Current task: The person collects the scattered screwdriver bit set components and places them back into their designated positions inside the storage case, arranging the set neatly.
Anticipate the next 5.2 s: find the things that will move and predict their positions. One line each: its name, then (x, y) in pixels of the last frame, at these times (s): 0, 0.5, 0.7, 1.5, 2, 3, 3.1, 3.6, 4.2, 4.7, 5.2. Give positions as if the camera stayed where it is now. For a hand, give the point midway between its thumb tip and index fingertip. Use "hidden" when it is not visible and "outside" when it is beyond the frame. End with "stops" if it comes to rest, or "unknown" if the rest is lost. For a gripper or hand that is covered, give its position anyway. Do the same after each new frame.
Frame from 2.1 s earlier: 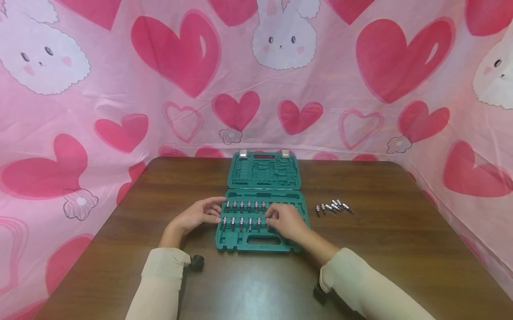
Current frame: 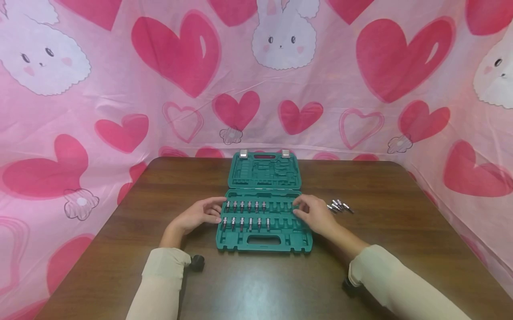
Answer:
chrome screwdriver bit socket: (347, 208) (347, 208) (347, 208) hidden hidden (345, 206) (345, 206) (345, 206) (342, 203) (333, 201) (320, 199)
right hand: (294, 210) (305, 208) (310, 208) (324, 207) (332, 206) (344, 206) (344, 206) (345, 205) (344, 205) (334, 203) (321, 201)

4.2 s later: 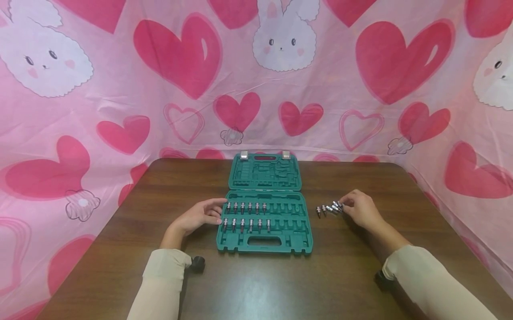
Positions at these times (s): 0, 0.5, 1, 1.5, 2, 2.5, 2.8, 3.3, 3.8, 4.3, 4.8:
chrome screwdriver bit socket: (342, 204) (333, 202) (321, 200) (309, 199) (294, 200) (283, 202) (276, 203) (271, 205) stops
right hand: (345, 206) (334, 204) (321, 202) (309, 201) (293, 201) (282, 203) (275, 204) stops

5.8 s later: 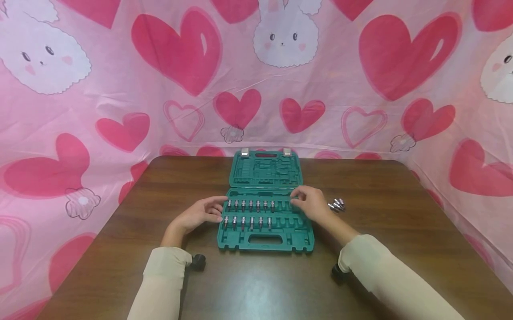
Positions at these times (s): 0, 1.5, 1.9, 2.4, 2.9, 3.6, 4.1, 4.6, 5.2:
chrome screwdriver bit socket: (342, 204) hidden hidden (342, 203) (343, 201) (339, 197) (329, 195) (317, 196) (306, 197)
right hand: (291, 200) (331, 198) (340, 197) (343, 199) (344, 202) (340, 197) (329, 196) (316, 197) (306, 198)

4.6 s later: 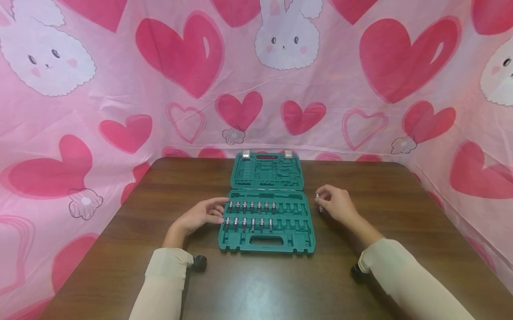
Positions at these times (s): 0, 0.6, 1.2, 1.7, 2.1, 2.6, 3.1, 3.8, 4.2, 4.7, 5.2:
chrome screwdriver bit socket: (318, 197) (307, 198) (295, 200) (286, 203) (283, 203) (281, 205) stops
right hand: (317, 199) (307, 200) (294, 201) (284, 204) (282, 204) (280, 205) (280, 204) (281, 204) (281, 203) (292, 197) (310, 198)

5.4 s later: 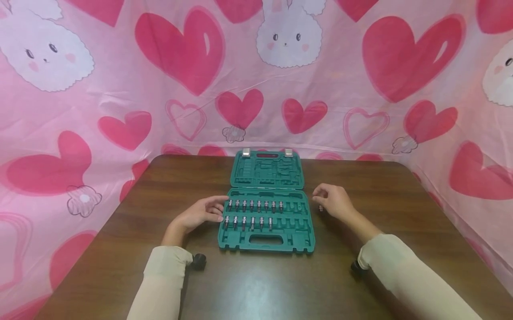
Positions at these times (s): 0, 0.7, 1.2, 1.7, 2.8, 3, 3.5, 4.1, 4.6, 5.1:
chrome screwdriver bit socket: (337, 203) (337, 203) (337, 203) (338, 201) (339, 195) (334, 195) (322, 197) (311, 202) (300, 207) (291, 210)
right hand: (314, 198) (332, 198) (338, 200) (340, 201) (340, 196) (335, 197) (322, 199) (309, 204) (299, 208) (290, 211)

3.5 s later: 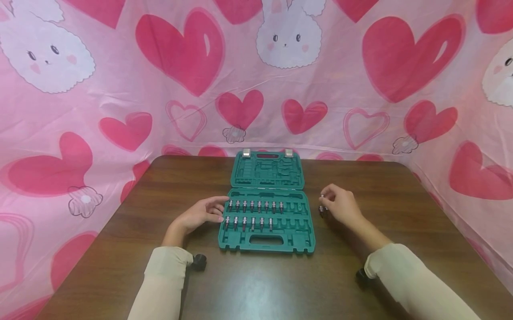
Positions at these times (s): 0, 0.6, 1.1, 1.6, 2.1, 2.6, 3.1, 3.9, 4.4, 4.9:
chrome screwdriver bit socket: (322, 197) (311, 203) (301, 207) (291, 210) (282, 215) (280, 219) (280, 222) stops
right hand: (322, 199) (310, 204) (300, 208) (291, 212) (281, 216) stops

